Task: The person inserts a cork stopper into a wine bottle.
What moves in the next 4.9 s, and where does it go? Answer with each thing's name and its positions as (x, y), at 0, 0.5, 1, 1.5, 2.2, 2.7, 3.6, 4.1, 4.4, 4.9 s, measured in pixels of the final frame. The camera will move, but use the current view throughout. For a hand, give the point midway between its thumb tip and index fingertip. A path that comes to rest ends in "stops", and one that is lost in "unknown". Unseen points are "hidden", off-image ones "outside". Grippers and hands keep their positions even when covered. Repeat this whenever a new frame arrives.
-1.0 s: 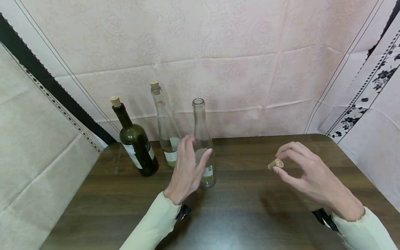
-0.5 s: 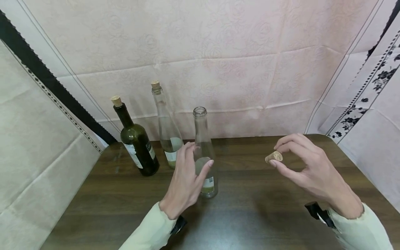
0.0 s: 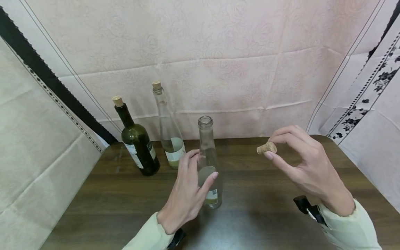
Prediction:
clear glass wine bottle: (209, 162) (218, 173) (229, 184) (230, 186) (229, 185) (230, 186) (214, 163) (209, 151) (207, 143) (203, 133)
cork stopper: (266, 148) (257, 137) (242, 132) (235, 138) (232, 140) (232, 137) (214, 114) (206, 105) (203, 98) (199, 89)
left hand: (209, 165) (218, 174) (227, 183) (229, 186) (230, 185) (229, 186) (215, 165) (208, 151) (205, 143) (203, 133)
right hand: (265, 152) (256, 134) (243, 127) (235, 130) (230, 136) (236, 135) (251, 146) (257, 155) (261, 158) (262, 163)

